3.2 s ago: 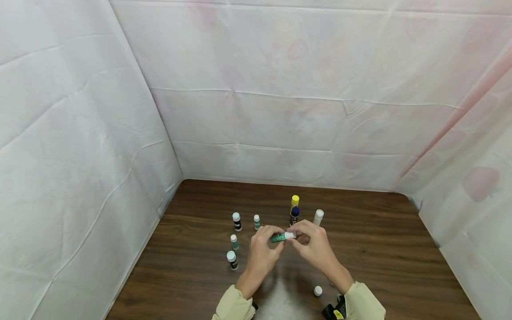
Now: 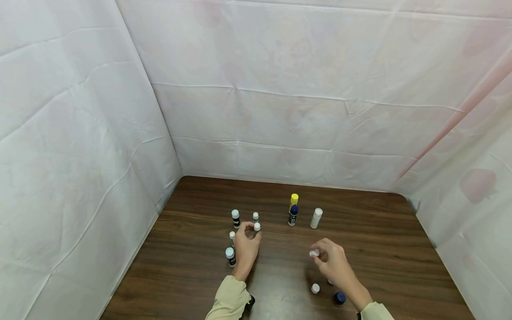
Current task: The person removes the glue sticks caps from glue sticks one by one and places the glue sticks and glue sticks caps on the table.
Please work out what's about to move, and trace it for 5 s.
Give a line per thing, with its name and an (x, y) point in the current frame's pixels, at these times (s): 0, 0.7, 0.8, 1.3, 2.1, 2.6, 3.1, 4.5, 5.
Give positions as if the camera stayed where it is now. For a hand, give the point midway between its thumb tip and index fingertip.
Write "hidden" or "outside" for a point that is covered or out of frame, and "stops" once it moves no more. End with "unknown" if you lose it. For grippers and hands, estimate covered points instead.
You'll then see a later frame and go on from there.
small white cap: (314, 253) (315, 260) (314, 262) (314, 272) (315, 276) stops
left hand: (256, 231) (257, 234) (257, 234) (256, 236) (254, 238) (255, 233) (264, 227) (282, 221) (287, 220)
right hand: (311, 257) (313, 264) (312, 266) (311, 275) (310, 280) (310, 280) (314, 268) (315, 246) (313, 239)

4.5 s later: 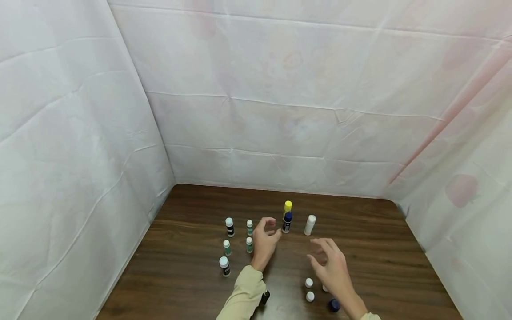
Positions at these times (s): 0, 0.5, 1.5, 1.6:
right hand: (309, 252) (307, 245) (297, 236) (296, 235)

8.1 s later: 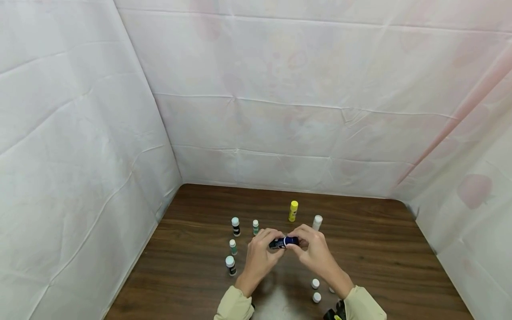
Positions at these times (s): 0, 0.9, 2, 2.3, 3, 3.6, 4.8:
dark blue glue stick: (278, 243) (269, 244) (259, 256) (258, 258) (257, 262) stops
dark blue cap: (292, 241) (302, 234) (313, 237) (315, 240) (322, 245) (328, 252) (335, 262)
left hand: (285, 244) (272, 245) (260, 258) (259, 261) (258, 265) (258, 268) (264, 255)
right hand: (287, 244) (296, 238) (308, 241) (310, 243) (317, 249) (324, 254) (331, 265)

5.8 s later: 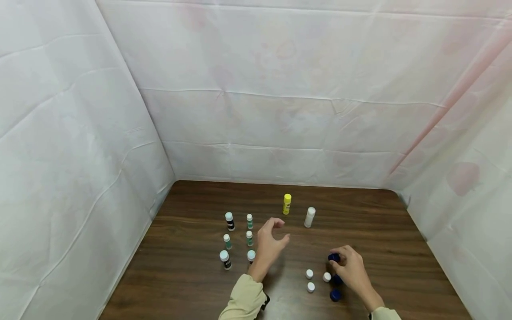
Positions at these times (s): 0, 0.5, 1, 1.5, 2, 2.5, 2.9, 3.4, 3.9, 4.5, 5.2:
white glue stick: (309, 219) (309, 219) (309, 219) (309, 219) (308, 218) (309, 219) (311, 215) (313, 215) (311, 222) (309, 227) (306, 237)
clear plastic cap: (311, 212) (311, 212) (311, 212) (311, 212) (311, 212) (311, 213) (314, 210) (317, 210) (318, 218) (316, 225) (317, 236)
left hand: (285, 231) (295, 227) (301, 223) (306, 220) (310, 219) (312, 220) (313, 218) (316, 218) (314, 225) (310, 232) (308, 240)
right hand: (332, 260) (331, 262) (329, 264) (328, 268) (330, 265) (330, 255) (332, 250) (333, 244) (333, 238) (328, 234) (315, 238)

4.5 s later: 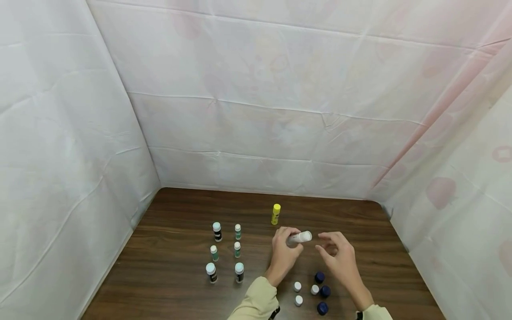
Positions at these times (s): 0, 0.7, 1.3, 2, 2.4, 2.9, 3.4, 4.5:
white glue stick: (299, 237) (297, 248) (294, 251) (289, 251) (284, 249) (275, 239) (271, 231) (267, 226)
clear plastic cap: (306, 236) (307, 247) (305, 250) (307, 249) (306, 249) (308, 251) (309, 255) (307, 268)
left hand: (300, 242) (298, 251) (296, 254) (290, 253) (286, 251) (278, 240) (273, 232) (267, 228)
right hand: (318, 245) (305, 249) (299, 254) (301, 253) (301, 252) (304, 254) (304, 259) (304, 272)

